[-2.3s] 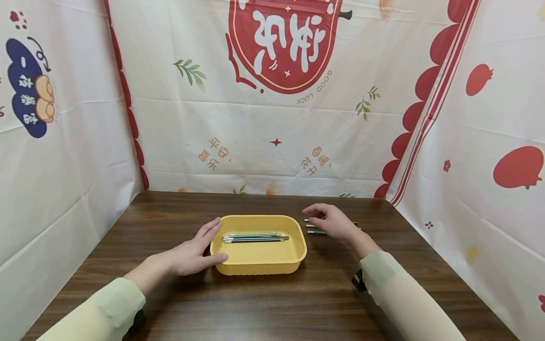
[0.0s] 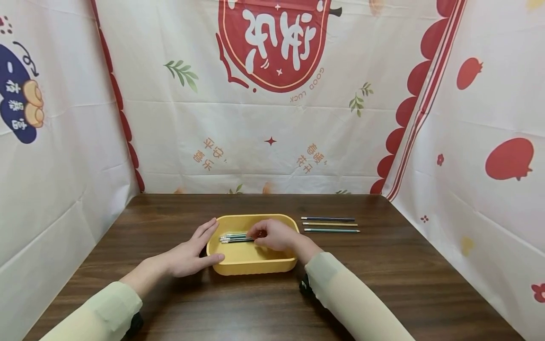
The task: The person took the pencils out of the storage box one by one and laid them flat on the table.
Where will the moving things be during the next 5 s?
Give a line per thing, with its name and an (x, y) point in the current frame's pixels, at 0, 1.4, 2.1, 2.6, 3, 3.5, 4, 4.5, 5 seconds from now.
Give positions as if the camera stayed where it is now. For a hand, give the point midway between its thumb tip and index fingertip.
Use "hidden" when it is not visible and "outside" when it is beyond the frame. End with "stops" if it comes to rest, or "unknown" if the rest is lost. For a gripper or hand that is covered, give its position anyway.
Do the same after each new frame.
black patterned pencil: (250, 242) (252, 247) (254, 245) (253, 238) (262, 222) (300, 218) (327, 221) (333, 232) (334, 238)
right hand: (260, 241) (259, 248) (259, 246) (258, 239) (267, 224) (306, 218) (333, 222) (339, 233) (338, 239)

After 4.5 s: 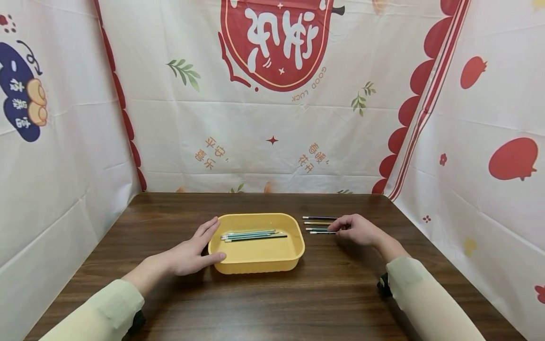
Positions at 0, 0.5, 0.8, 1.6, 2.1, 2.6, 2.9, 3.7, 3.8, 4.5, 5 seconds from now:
right hand: (341, 233) (339, 239) (338, 238) (337, 235) (335, 229) (315, 223) (302, 220) (271, 222) (269, 223) (261, 232) (262, 240)

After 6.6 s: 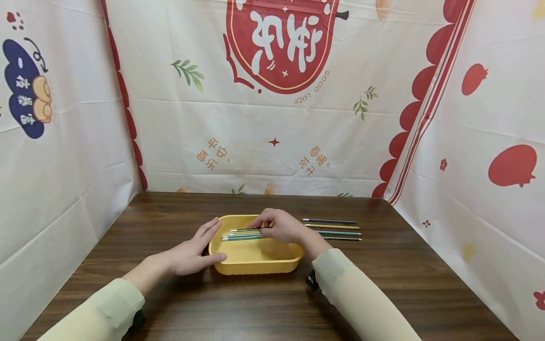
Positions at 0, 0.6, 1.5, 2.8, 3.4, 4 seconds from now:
plain black pencil: (261, 228) (291, 222) (332, 232) (338, 244) stops
right hand: (263, 230) (295, 223) (335, 233) (339, 244) (339, 243) (327, 233)

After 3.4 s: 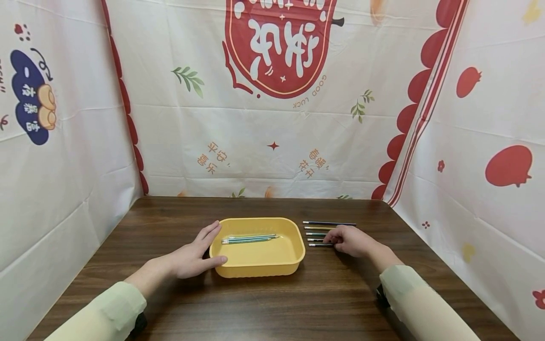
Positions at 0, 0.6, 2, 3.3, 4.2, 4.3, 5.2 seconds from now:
right hand: (339, 246) (327, 235) (275, 231) (259, 242) stops

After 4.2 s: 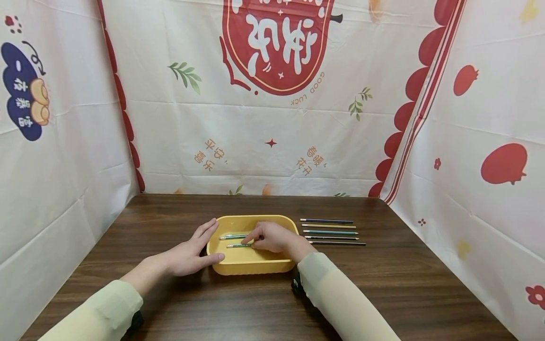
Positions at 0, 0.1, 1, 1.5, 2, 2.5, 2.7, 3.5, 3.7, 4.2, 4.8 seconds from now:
green patterned pencil: (253, 245) (253, 245) (254, 243) (254, 234) (261, 226) (282, 227) (293, 226) (330, 232) (332, 237) (332, 246) (331, 248)
right hand: (256, 246) (256, 246) (255, 242) (255, 236) (263, 227) (284, 227) (296, 226) (334, 231) (336, 237) (335, 246) (334, 249)

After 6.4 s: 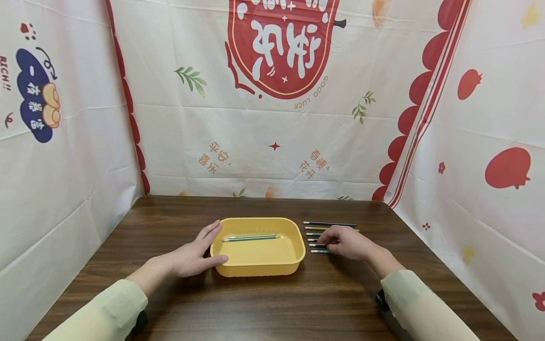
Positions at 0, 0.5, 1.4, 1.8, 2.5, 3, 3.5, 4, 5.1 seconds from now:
right hand: (332, 246) (317, 235) (285, 230) (271, 231) (262, 237) (262, 242) (262, 244) (262, 246) (260, 242)

